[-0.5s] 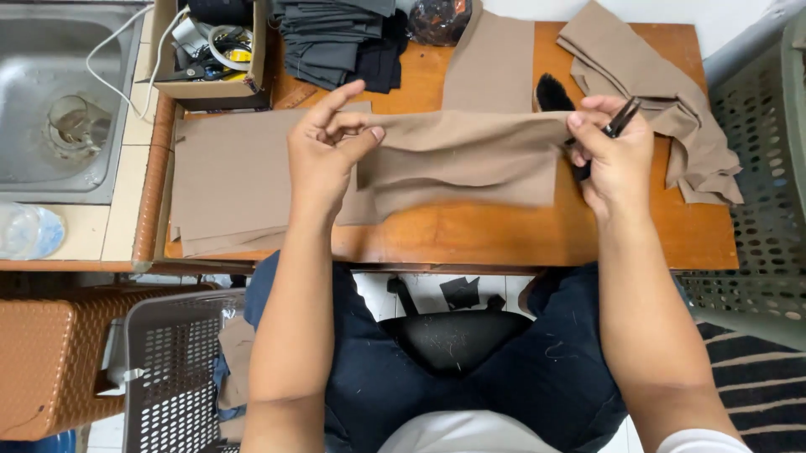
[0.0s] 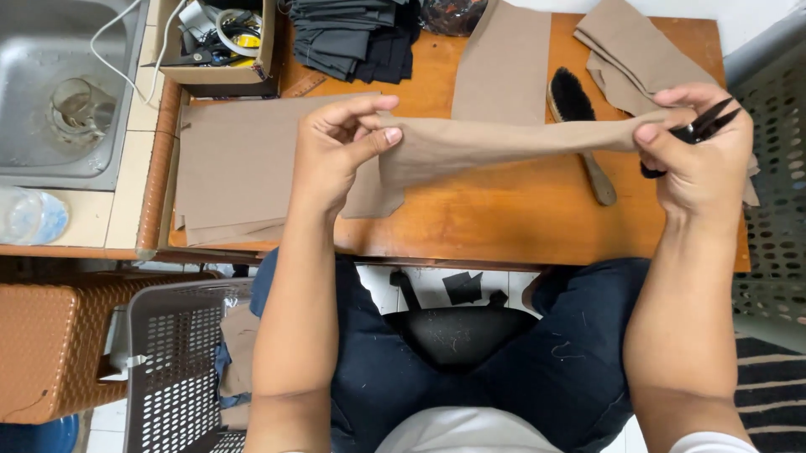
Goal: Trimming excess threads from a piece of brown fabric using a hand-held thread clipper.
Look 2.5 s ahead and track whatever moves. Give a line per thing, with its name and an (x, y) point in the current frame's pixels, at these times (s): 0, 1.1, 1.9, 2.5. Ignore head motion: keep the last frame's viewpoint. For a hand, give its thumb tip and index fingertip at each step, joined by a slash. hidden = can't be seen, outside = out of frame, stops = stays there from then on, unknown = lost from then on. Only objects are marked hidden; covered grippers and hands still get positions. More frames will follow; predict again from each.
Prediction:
brown fabric piece: (510, 142) (498, 133) (507, 215) (452, 154)
black thread clipper: (699, 128) (653, 141) (643, 122) hidden
left hand: (399, 135)/(391, 102) (399, 129)/(394, 129) (351, 121)/(448, 107) (365, 150)/(428, 124)
right hand: (636, 126)/(663, 102) (602, 139)/(609, 136) (603, 128)/(606, 125) (573, 167)/(598, 143)

